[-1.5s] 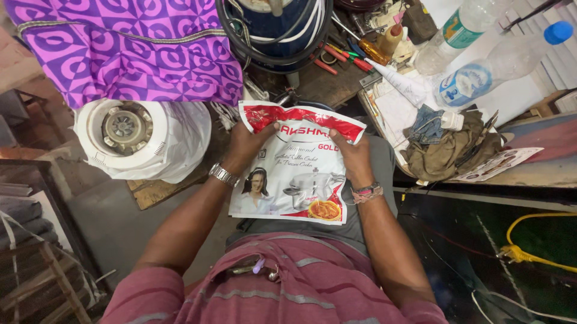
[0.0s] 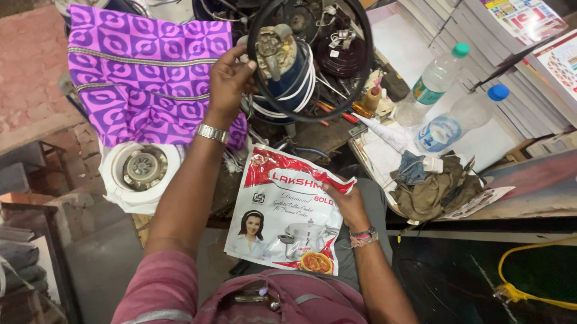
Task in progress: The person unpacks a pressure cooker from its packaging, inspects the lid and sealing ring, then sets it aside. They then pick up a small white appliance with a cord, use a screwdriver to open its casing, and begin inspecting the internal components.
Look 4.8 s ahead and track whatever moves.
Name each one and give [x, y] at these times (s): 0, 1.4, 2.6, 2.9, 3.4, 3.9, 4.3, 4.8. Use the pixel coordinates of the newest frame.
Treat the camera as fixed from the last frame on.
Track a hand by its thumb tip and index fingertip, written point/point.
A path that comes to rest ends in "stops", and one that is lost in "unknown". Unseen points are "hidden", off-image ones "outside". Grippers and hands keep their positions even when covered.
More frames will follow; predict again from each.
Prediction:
red and white Lakshmi gasket packet: [288, 212] [301, 183] [311, 144] [305, 140] [309, 142] [303, 194] [296, 206] [296, 192]
worn black rubber sealing ring: [311, 54] [274, 71] stops
left hand: [253, 62]/[252, 45] [273, 148]/[272, 142] [282, 188]/[280, 181] [281, 181]/[279, 177] [283, 187]/[279, 182] [275, 223]/[273, 204] [278, 173]/[281, 172] [256, 159]/[263, 150]
right hand: [325, 186]/[324, 176] [355, 162]/[350, 148] [336, 181]/[348, 160] [320, 192]/[334, 171] [325, 191]/[337, 175] [316, 163]/[321, 153] [309, 173]/[313, 164] [361, 171]/[364, 162]

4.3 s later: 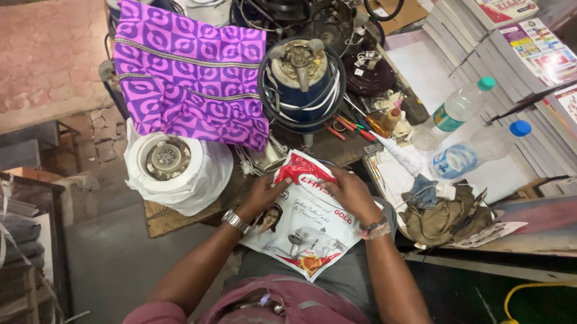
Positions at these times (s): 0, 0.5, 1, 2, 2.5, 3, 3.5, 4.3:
red and white Lakshmi gasket packet: [305, 216] [307, 201] [336, 192] [347, 254] [339, 248] [286, 226] [314, 195] [335, 167]
left hand: [290, 182]/[292, 181] [273, 166]/[280, 158] [267, 165]/[240, 137] [315, 275]/[325, 276] unknown
right hand: [321, 184]/[325, 176] [372, 189]/[375, 180] [393, 171]/[394, 165] [392, 299]/[405, 301] [400, 311]/[409, 306] [377, 284]/[378, 268] [366, 214]/[355, 197] [405, 178]/[430, 168]

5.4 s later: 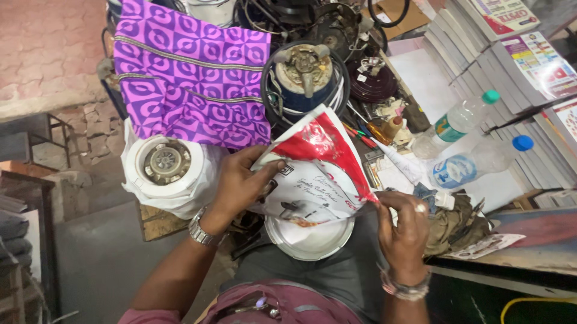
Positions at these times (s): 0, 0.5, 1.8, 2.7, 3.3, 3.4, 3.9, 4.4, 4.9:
red and white Lakshmi gasket packet: [311, 171] [310, 197] [369, 190] [294, 64] [297, 91] stops
new dark grey rubber sealing ring: hidden hidden [493, 240] [410, 214] [310, 208] [307, 213] [318, 207] [335, 171] [334, 174]
steel pressure cooker lid with black handle: [308, 221] [308, 221] [308, 221] [308, 221] [308, 221] [318, 209] [333, 202] [395, 193] [366, 192]
left hand: [281, 166]/[279, 158] [280, 181]/[282, 164] [288, 165]/[276, 169] [242, 85]/[222, 79] [268, 202]/[264, 205] [268, 210]/[258, 209] [275, 200]/[273, 188] [279, 162]/[290, 159] [288, 158]/[297, 153]
right hand: [380, 202]/[385, 199] [372, 227]/[375, 221] [509, 221]/[536, 214] [465, 252]/[478, 241] [348, 220]/[359, 206] [344, 226]/[357, 211] [365, 212]/[372, 196] [398, 175]/[387, 159] [392, 171]/[379, 161]

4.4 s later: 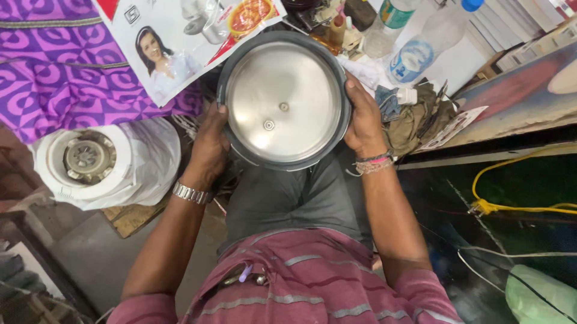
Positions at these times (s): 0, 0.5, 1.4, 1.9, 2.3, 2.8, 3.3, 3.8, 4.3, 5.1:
new dark grey rubber sealing ring: [284, 99] [285, 103] [283, 128] [283, 132] [275, 111] [290, 100] [270, 70] [293, 76] [283, 71] [277, 86]
steel pressure cooker lid with black handle: [284, 100] [280, 104] [280, 128] [279, 131] [269, 111] [289, 100] [267, 70] [291, 75] [280, 71] [275, 86]
left hand: [220, 109]/[233, 102] [227, 102]/[238, 93] [244, 126]/[231, 111] [231, 129]/[234, 106] [219, 116]/[223, 103] [269, 151]/[270, 147] [254, 126]/[257, 131] [285, 143]/[265, 130] [279, 139]/[269, 135] [275, 146]/[267, 149]
right hand: [350, 80]/[336, 67] [344, 78]/[329, 72] [326, 102]/[335, 94] [333, 102]/[326, 96] [333, 129]/[328, 103] [352, 108]/[348, 104] [327, 120]/[321, 110] [332, 119]/[327, 112] [305, 132]/[316, 120] [303, 140]/[306, 126]

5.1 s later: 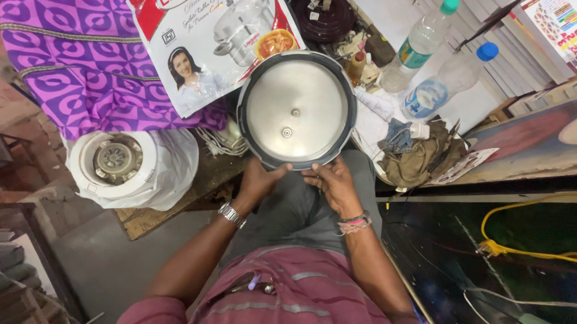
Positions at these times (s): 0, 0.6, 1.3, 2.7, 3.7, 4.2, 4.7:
new dark grey rubber sealing ring: [297, 111] [307, 143] [312, 138] [315, 113] [309, 93] [308, 123] [314, 133]
steel pressure cooker lid with black handle: [297, 111] [307, 143] [312, 138] [314, 113] [307, 93] [308, 123] [314, 133]
left hand: [289, 167]/[281, 168] [285, 197]/[272, 183] [289, 186]/[277, 174] [289, 167]/[278, 167] [290, 159]/[278, 156] [286, 174]/[277, 184] [285, 182]/[274, 190]
right hand: [316, 163]/[320, 150] [349, 116]/[346, 114] [340, 106]/[350, 92] [301, 167]/[307, 161] [339, 137]/[335, 131] [362, 102]/[359, 93] [355, 96]/[352, 96]

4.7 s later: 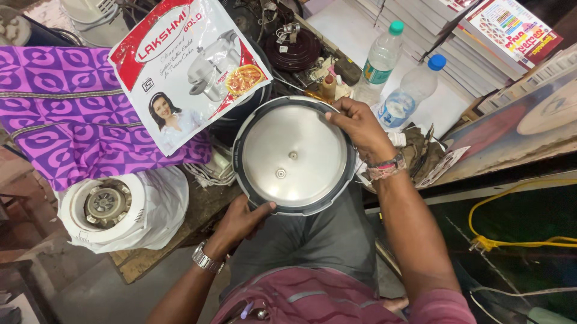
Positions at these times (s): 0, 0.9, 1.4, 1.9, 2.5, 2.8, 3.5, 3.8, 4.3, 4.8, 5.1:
new dark grey rubber sealing ring: [295, 155] [299, 157] [294, 157] [297, 166] [301, 137] [307, 131] [297, 150] [293, 159] [271, 175] [274, 182] [281, 188]
steel pressure cooker lid with black handle: [295, 155] [299, 157] [294, 157] [297, 166] [301, 137] [307, 132] [297, 150] [292, 159] [271, 175] [274, 182] [281, 187]
left hand: [273, 204]/[264, 214] [279, 200]/[269, 209] [273, 196]/[259, 210] [272, 201]/[261, 205] [268, 180]/[274, 188] [267, 176]/[270, 165] [234, 145]/[232, 138] [235, 137]/[228, 145] [250, 129]/[247, 124] [264, 136]/[252, 138] [278, 145]/[258, 144]
right hand: [328, 116]/[325, 116] [312, 110]/[317, 100] [314, 111]/[306, 98] [309, 116]/[303, 107] [334, 182]/[329, 159] [325, 176]/[330, 157] [325, 189]/[328, 163] [324, 198]/[322, 173] [312, 206]/[307, 185] [316, 185]/[315, 157] [306, 150]/[307, 149]

